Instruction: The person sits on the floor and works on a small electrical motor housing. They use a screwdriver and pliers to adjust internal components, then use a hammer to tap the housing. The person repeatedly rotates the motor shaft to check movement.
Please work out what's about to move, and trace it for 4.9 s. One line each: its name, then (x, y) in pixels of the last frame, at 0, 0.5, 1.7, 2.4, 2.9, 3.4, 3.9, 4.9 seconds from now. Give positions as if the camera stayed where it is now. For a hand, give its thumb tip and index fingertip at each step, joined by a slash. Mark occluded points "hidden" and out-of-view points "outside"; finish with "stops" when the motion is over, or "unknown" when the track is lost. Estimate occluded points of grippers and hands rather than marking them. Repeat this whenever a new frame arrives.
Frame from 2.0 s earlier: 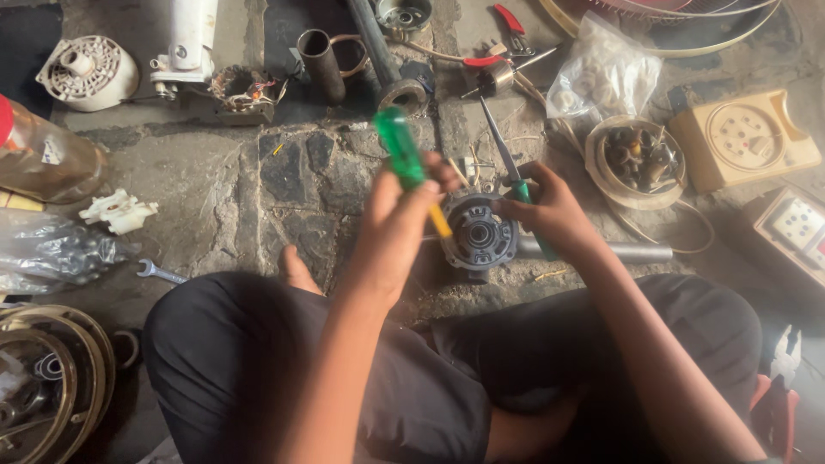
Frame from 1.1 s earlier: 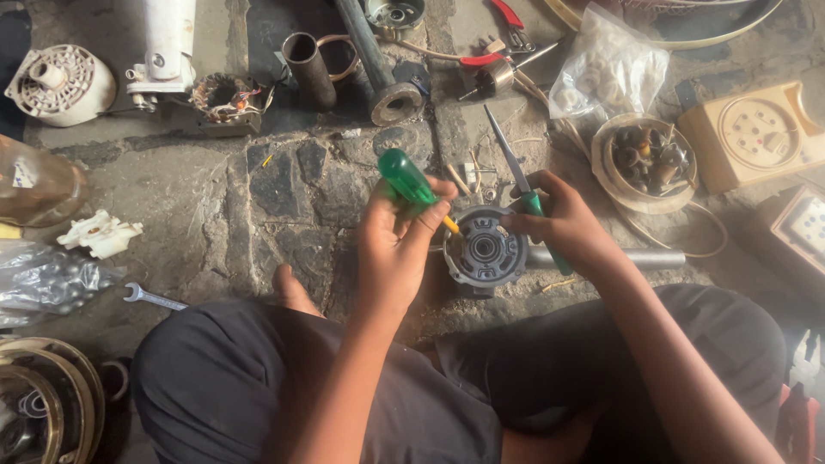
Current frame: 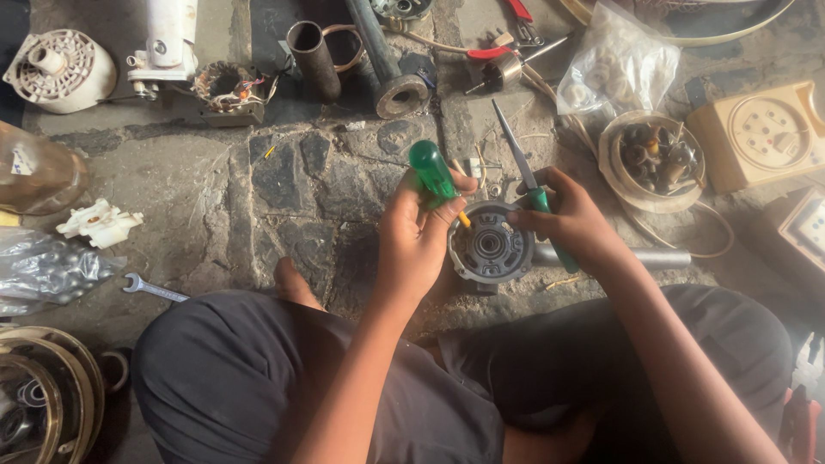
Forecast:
green-handled screwdriver with yellow shaft: hidden (436, 192) (217, 301) (233, 247) hidden (359, 211) (366, 211) hidden
green-handled long-nose pliers: (534, 188) (534, 189) (572, 148) (496, 220) (520, 211) (538, 202) (537, 202) (544, 217)
round metal motor housing: (490, 242) (491, 242) (476, 254) (454, 266) (476, 264) (492, 249) stops
left hand: (460, 197)/(459, 179) (449, 194)/(452, 172) (440, 211)/(450, 202) (435, 200)/(433, 187) (427, 208)/(423, 192) (478, 229)/(476, 210) (474, 238)/(473, 218) (489, 295)/(482, 284)
right hand: (512, 220)/(524, 190) (514, 218)/(526, 190) (542, 172)/(539, 131) (473, 243)/(494, 225) (502, 240)/(526, 222) (516, 226)/(538, 206) stops

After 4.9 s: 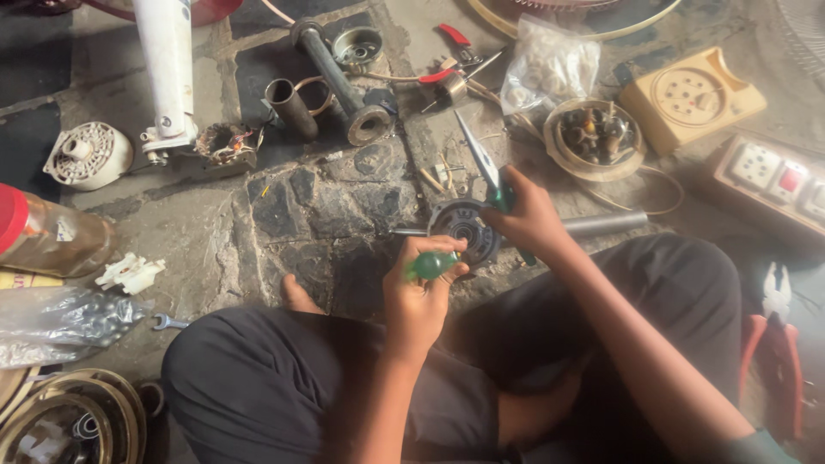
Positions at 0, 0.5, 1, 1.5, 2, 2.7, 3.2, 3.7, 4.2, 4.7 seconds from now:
green-handled screwdriver with yellow shaft: (436, 263) (451, 254) (439, 264) (432, 235) (343, 223) (408, 227) (396, 181) stops
green-handled long-nose pliers: (496, 187) (537, 216) (544, 304) (556, 229) (499, 201) (513, 193) (522, 207) stops
round metal motor housing: (465, 232) (456, 228) (456, 228) (456, 228) (456, 228) (456, 228) (451, 226) (406, 238) (381, 217) (376, 226)
motor rotor with shaft: (451, 88) (451, 88) (451, 88) (451, 88) (451, 88) (451, 88) (451, 88) (451, 88) (447, 90) (522, 277)
left hand: (461, 260)/(452, 251) (471, 257)/(466, 246) (478, 269)/(468, 254) (459, 243)/(446, 232) (354, 221)/(337, 210) (426, 233)/(407, 238) (430, 228)/(415, 230) (362, 208)/(392, 197) (340, 218)/(377, 193) (335, 231)/(366, 202)
right hand: (480, 210)/(496, 189) (527, 234)/(529, 193) (558, 295)/(573, 266) (537, 247)/(566, 235) (492, 222)/(504, 200) (496, 212)/(512, 191) (469, 219)/(480, 199) (463, 128)/(467, 123) (417, 71)/(463, 60) (523, 313)/(557, 250)

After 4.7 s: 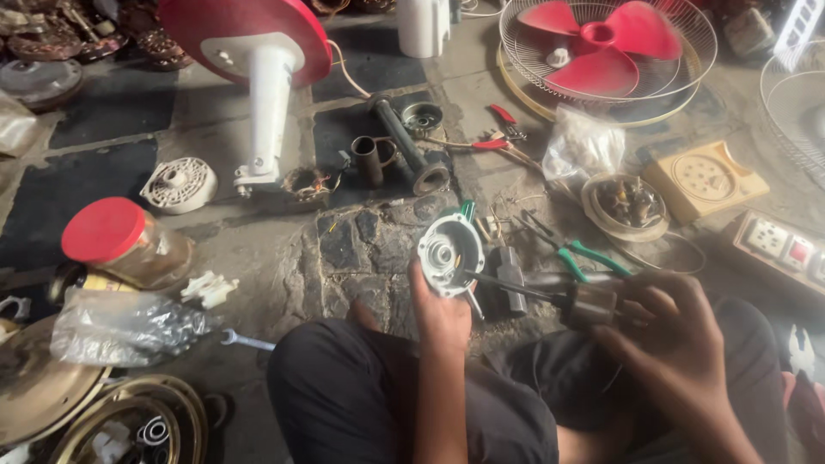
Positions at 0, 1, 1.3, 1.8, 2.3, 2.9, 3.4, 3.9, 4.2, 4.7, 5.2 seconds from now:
round metal motor housing: (450, 255) (464, 260) (462, 258) (472, 261) (485, 261) (477, 262) (474, 264) (476, 265) (471, 263) (470, 266) (475, 272)
motor rotor with shaft: (590, 307) (526, 298) (531, 256) (532, 260) (498, 269) (488, 261) (480, 262) (492, 265) (479, 269) (496, 269) (491, 265)
left hand: (412, 257)/(439, 235) (427, 242)/(451, 227) (426, 245)/(457, 230) (441, 247)/(470, 233) (455, 253)/(481, 245) (469, 262)/(465, 241) (435, 254)/(466, 235) (446, 253)/(469, 239) (446, 261)/(459, 239) (481, 268)/(466, 239) (437, 254)/(468, 241)
right hand: (603, 333)/(633, 278) (527, 320)/(533, 291) (528, 271)/(534, 247) (511, 268)/(519, 246) (497, 292)/(501, 252) (501, 248)/(519, 226) (477, 281)/(460, 239) (501, 235)/(501, 248) (484, 310)/(474, 257) (535, 231)/(524, 252) (552, 267)/(548, 248)

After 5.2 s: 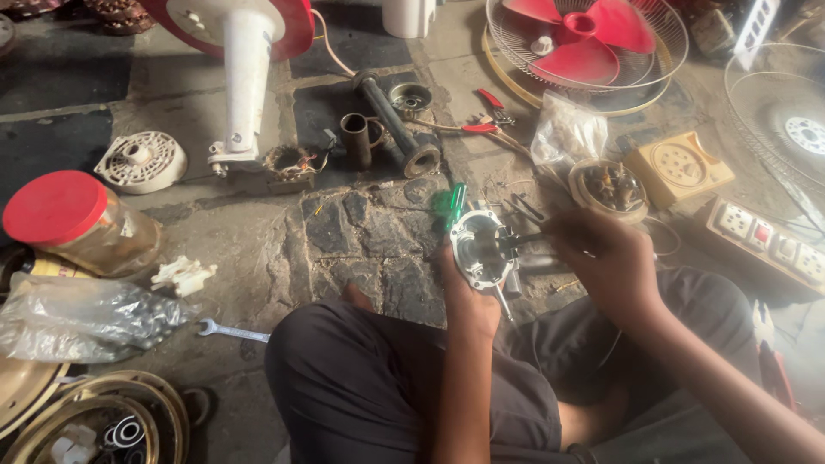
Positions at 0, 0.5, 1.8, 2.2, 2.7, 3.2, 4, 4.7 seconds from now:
round metal motor housing: (481, 250) (485, 255) (484, 253) (502, 259) stops
motor rotor with shaft: (491, 245) (498, 247) (497, 253) (520, 258) (526, 261) (517, 260) (520, 260) (523, 262)
left hand: (441, 233)/(471, 220) (466, 236)/(454, 220) (491, 243)/(460, 217) (485, 246)/(490, 230) (482, 249)/(497, 237) (473, 248)/(485, 242) (487, 257)/(490, 234) (488, 255)/(488, 235)
right hand: (559, 244)/(555, 225) (532, 230)/(550, 203) (550, 245)/(548, 223) (587, 265)/(596, 240) (584, 263)/(590, 231) (571, 267)/(583, 233) (579, 271)/(590, 231) (576, 271)/(596, 243)

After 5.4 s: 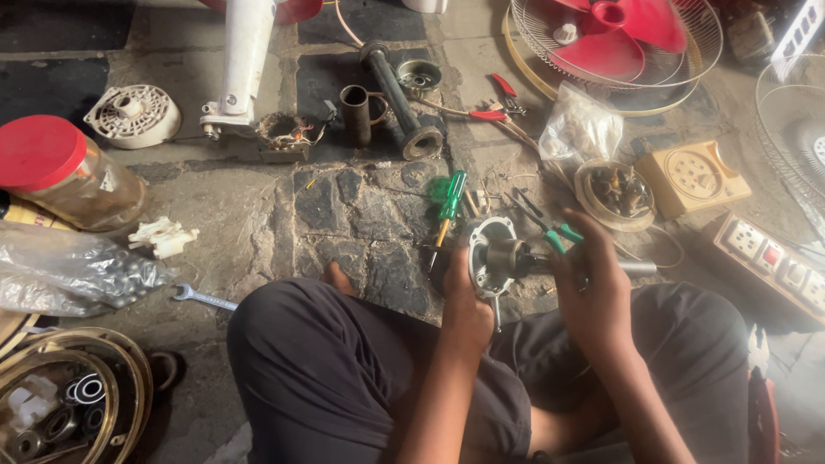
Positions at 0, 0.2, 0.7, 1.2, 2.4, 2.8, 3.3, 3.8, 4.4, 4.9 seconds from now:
round metal motor housing: (491, 255) (489, 253) (489, 254) (489, 255) (506, 259) (505, 263) (508, 270) (538, 270) (588, 291) (577, 288)
motor rotor with shaft: (508, 258) (505, 256) (504, 256) (506, 258) (515, 276) (521, 276) (522, 279) (518, 265) (561, 291) (556, 297)
left hand: (480, 289)/(475, 231) (488, 281)/(475, 231) (489, 276)/(476, 229) (462, 242)/(489, 233) (490, 243)/(501, 238) (492, 249)/(487, 237) (499, 253)/(488, 235) (569, 307)/(509, 218) (607, 358)/(557, 213) (599, 343)/(556, 226)
right hand: (554, 255)/(573, 214) (558, 267)/(561, 227) (555, 265)/(587, 227) (557, 246)/(549, 237) (534, 273)/(536, 254) (563, 245)/(518, 282) (542, 253)/(503, 289) (553, 288)/(528, 262) (565, 292)/(538, 264) (566, 296)/(537, 274)

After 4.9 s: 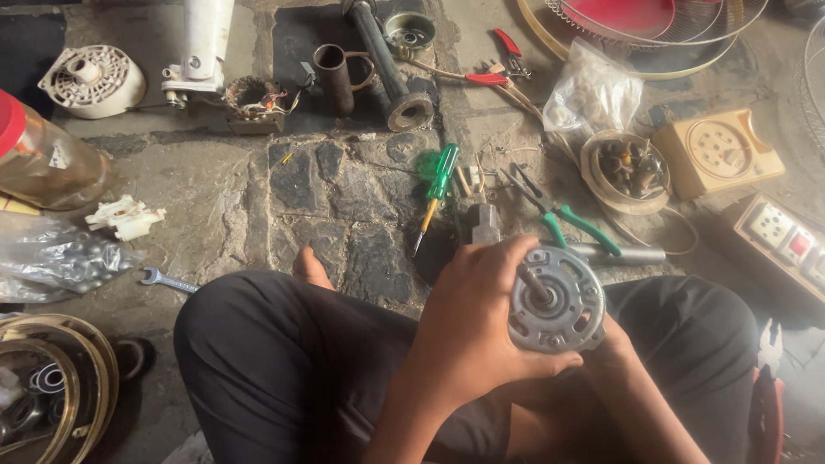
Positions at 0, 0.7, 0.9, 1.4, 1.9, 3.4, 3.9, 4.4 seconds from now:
round metal motor housing: (554, 302) (558, 302) (549, 299) (549, 301) (531, 286) (505, 272) (498, 271) (498, 260)
motor rotor with shaft: (543, 294) (546, 297) (538, 296) (543, 290) (522, 274) (524, 285) (517, 277) (518, 262)
left hand: (575, 363)/(534, 230) (578, 365)/(537, 235) (568, 360)/(529, 236) (572, 360)/(528, 259) (558, 334)/(518, 256) (476, 261)/(504, 259) (465, 248)/(517, 263) (480, 248)/(500, 250)
right hand: (552, 294)/(524, 267) (564, 301)/(532, 275) (562, 301)/(530, 277) (562, 301)/(531, 281) (571, 310)/(532, 292) (546, 301)/(551, 275) (565, 289)/(576, 261) (580, 278)/(589, 256)

